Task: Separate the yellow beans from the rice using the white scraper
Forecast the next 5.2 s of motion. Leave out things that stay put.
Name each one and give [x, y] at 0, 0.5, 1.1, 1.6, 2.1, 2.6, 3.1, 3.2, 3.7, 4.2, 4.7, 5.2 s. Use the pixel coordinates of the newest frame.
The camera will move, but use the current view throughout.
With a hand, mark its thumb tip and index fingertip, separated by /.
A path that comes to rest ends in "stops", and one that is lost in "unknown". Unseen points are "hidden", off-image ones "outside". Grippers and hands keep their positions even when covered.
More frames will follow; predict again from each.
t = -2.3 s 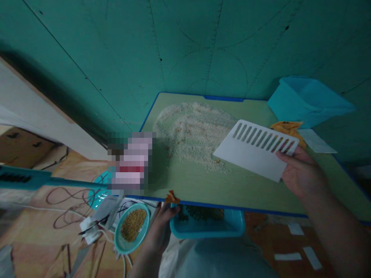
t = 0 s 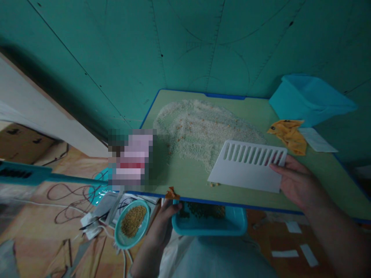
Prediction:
white slotted scraper: [249, 166] [247, 170] [255, 170] [241, 151] [243, 125] [187, 106] [173, 112] [173, 114] [189, 120] [171, 129] [205, 135] [219, 108]
teal rectangular tub with beans: [209, 219] [210, 219] [213, 220] [212, 220] [192, 212] [199, 216] [200, 216] [200, 217] [204, 217] [204, 218] [207, 216] [211, 217]
pile of white rice: [202, 130] [202, 130] [202, 130] [202, 130] [202, 130] [202, 130] [198, 134] [198, 135] [208, 135] [199, 136] [193, 136] [208, 137]
loose yellow beans: [214, 185] [214, 191] hidden hidden hidden hidden hidden hidden hidden hidden hidden [248, 198]
left hand: [181, 204]/[181, 187] [181, 204]/[182, 187] [184, 204]/[186, 189] [183, 205]/[184, 190] [178, 206]/[176, 196] [169, 212]/[170, 197] [170, 211]/[168, 199] [171, 211]/[169, 199] [174, 206]/[170, 195] [173, 211]/[173, 196] [176, 207]/[174, 191] [180, 209]/[179, 191]
right hand: [268, 163]/[266, 155] [267, 166]/[266, 160] [274, 170]/[272, 162] [256, 150]/[259, 143] [255, 132]/[261, 124] [202, 94]/[206, 92] [175, 86]/[173, 84] [172, 88]/[169, 86] [193, 99]/[196, 97] [163, 99]/[161, 101] [203, 113]/[208, 112] [232, 89]/[231, 90]

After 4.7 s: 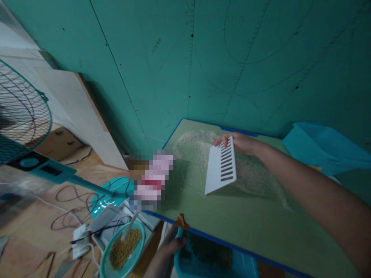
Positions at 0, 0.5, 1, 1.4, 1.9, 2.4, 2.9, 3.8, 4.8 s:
white slotted scraper: [221, 166] [235, 143] [227, 146] [303, 194] [296, 229] [237, 166] [232, 175] [226, 190] [242, 202]
teal rectangular tub with beans: [215, 257] [220, 260] [234, 271] [249, 277] [255, 277] [219, 259] [212, 254] stops
pile of white rice: [209, 164] [223, 167] [222, 166] [220, 161] [220, 161] [207, 161] [203, 157] [213, 155] [216, 161]
loose yellow beans: hidden [264, 244] [264, 244] [264, 244] [239, 222] [220, 205] [205, 192] [204, 213] [208, 218]
left hand: [183, 237]/[183, 217] [188, 240]/[189, 219] [200, 244]/[201, 225] [215, 241]/[215, 230] [219, 243]/[220, 231] [191, 237]/[191, 216] [184, 232]/[184, 212] [183, 234]/[182, 209] [185, 234]/[185, 211]
right hand: [221, 146]/[226, 147] [248, 129]/[247, 130] [242, 144]/[244, 143] [334, 202]/[334, 199] [333, 236]/[326, 229] [258, 167]/[259, 165] [252, 175]/[255, 174] [248, 186]/[248, 185] [263, 197]/[265, 198]

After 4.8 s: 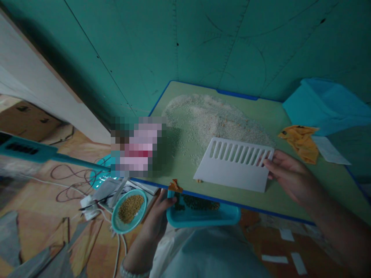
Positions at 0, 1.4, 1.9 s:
white slotted scraper: [235, 164] [235, 132] [232, 142]
pile of white rice: [209, 125] [199, 131] [200, 126]
loose yellow beans: [199, 181] hidden [202, 163]
right hand: [258, 158]/[258, 159] [256, 128]/[259, 128] [255, 137]/[255, 136]

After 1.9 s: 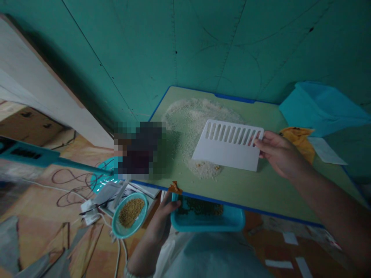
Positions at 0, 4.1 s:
white slotted scraper: [229, 144] [266, 173]
teal rectangular tub with beans: [208, 214] [199, 215]
pile of white rice: [198, 130] [210, 138]
loose yellow beans: [201, 165] [222, 178]
left hand: [181, 201]/[181, 183] [176, 204]/[176, 200]
right hand: [251, 139]/[251, 138] [290, 173]/[288, 169]

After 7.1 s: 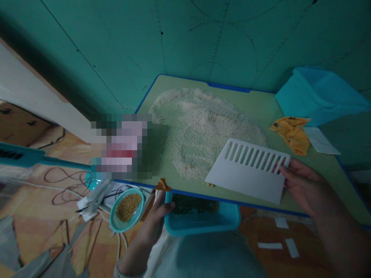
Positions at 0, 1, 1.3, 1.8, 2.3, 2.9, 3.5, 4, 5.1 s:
white slotted scraper: [249, 170] [241, 156] [231, 158] [225, 159] [218, 162] [222, 169] [242, 164] [232, 167] [229, 174]
teal rectangular tub with beans: [202, 214] [197, 214] [187, 213] stops
pile of white rice: [204, 131] [196, 129] [193, 126] [190, 126] [190, 122] [192, 127] [191, 130] stops
loose yellow beans: [211, 185] [192, 168] [189, 176] [186, 176] [185, 180] [185, 180] [186, 179] [184, 182] [186, 189]
left hand: [173, 203]/[176, 184] [168, 202]/[172, 184] [159, 203]/[162, 182] [158, 201]/[161, 181] [156, 202]/[160, 182] [157, 202]/[160, 181] stops
right hand: [273, 165]/[268, 160] [264, 155]/[264, 151] [255, 153]/[255, 150] [249, 156]/[249, 152] [243, 158]/[243, 153] [247, 166]/[246, 160] [265, 167]/[267, 162] [256, 166]/[257, 160] [255, 172]/[255, 168]

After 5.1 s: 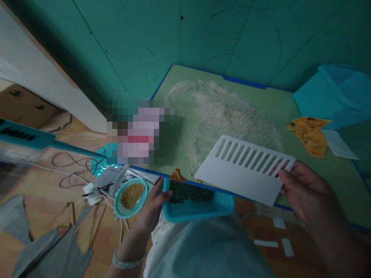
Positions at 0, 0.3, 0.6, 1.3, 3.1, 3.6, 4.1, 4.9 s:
white slotted scraper: [245, 168] [244, 171] [243, 163] [236, 168] [270, 102] [245, 112] [243, 113] [237, 116]
pile of white rice: [216, 120] [216, 120] [216, 120] [216, 120] [216, 120] [213, 126] [213, 127] [211, 129]
right hand: [276, 168]/[273, 164] [273, 169]/[269, 163] [274, 163]/[271, 156] [266, 168]/[262, 159] [293, 111]/[300, 112] [271, 112]/[271, 114] [267, 119]/[269, 119] [262, 120]/[263, 120]

